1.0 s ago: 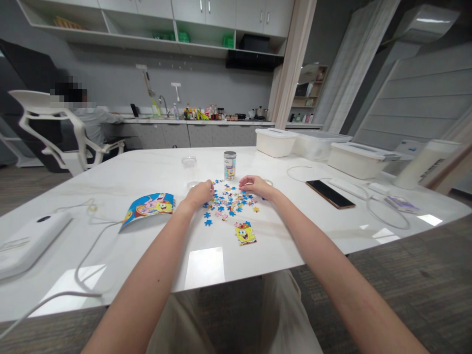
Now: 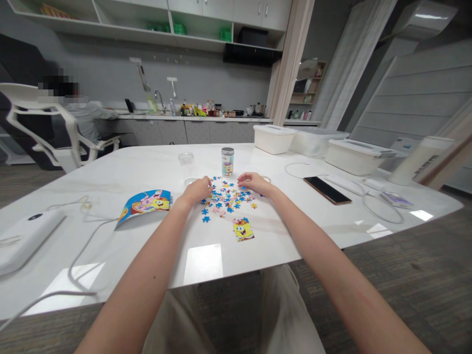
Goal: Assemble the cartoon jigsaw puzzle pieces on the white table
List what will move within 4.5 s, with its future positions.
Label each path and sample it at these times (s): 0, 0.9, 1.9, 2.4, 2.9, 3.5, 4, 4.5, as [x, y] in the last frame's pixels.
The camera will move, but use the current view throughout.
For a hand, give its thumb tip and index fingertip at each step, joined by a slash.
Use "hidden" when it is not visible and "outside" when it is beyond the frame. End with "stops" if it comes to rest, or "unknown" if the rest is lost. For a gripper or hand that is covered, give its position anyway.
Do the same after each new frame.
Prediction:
small pink and white puzzle piece: hidden hidden hidden [211, 185] [210, 185] [212, 181] [228, 181] [229, 182]
left hand: [211, 188]/[209, 186] [209, 187]/[210, 186] [208, 186]/[211, 185] [209, 187]/[211, 186] [210, 187]/[211, 186] [214, 184]/[215, 183] [232, 186]/[230, 188] [228, 187]/[229, 189]

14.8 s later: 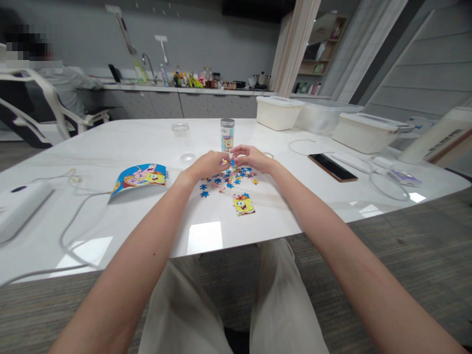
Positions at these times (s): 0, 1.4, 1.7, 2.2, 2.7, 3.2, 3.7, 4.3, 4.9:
left hand: [228, 165]/[230, 165] [228, 163]/[229, 166] [230, 164]/[230, 165] [230, 165]/[230, 167] [228, 167]/[231, 167] [227, 166]/[228, 165] [230, 165]/[229, 163] [224, 163]/[224, 163] [215, 160]/[214, 159]

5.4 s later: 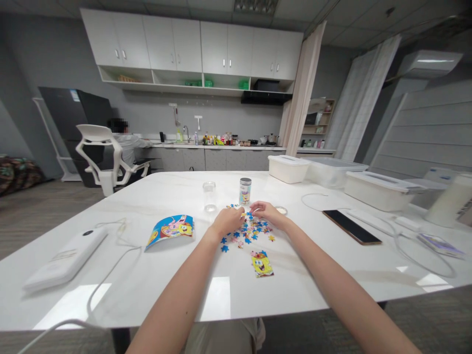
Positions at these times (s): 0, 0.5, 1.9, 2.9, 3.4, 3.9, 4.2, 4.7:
small blue puzzle piece: hidden hidden hidden hidden [238, 218] [248, 213] stops
left hand: [243, 216]/[242, 213] [246, 219]/[243, 214] [244, 220]/[244, 218] [236, 216]/[237, 215] [238, 220]/[237, 220] [252, 215]/[243, 219] [249, 211]/[242, 216] [228, 207]/[228, 207]
right hand: [252, 215]/[250, 208] [253, 211]/[251, 206] [273, 223]/[266, 220] [261, 217]/[256, 216] [262, 216]/[256, 216] [255, 214]/[251, 215] [247, 215]/[248, 218] [248, 212]/[249, 218]

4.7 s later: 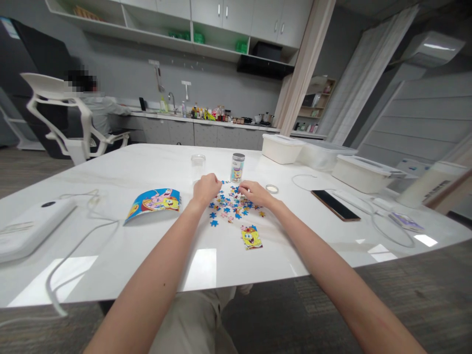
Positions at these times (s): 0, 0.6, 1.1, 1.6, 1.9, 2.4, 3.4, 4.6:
left hand: [218, 183]/[218, 184] [216, 197]/[214, 195] [218, 195]/[218, 193] [231, 196]/[231, 196] [232, 196]/[231, 196] [219, 189]/[218, 192] [219, 192]/[218, 191] [214, 192]/[222, 191]
right hand: [239, 189]/[239, 195] [235, 198]/[236, 203] [235, 196]/[235, 199] [236, 193]/[238, 199] [235, 192]/[236, 199] [256, 186]/[251, 188] [248, 193]/[246, 193] [230, 190]/[226, 194]

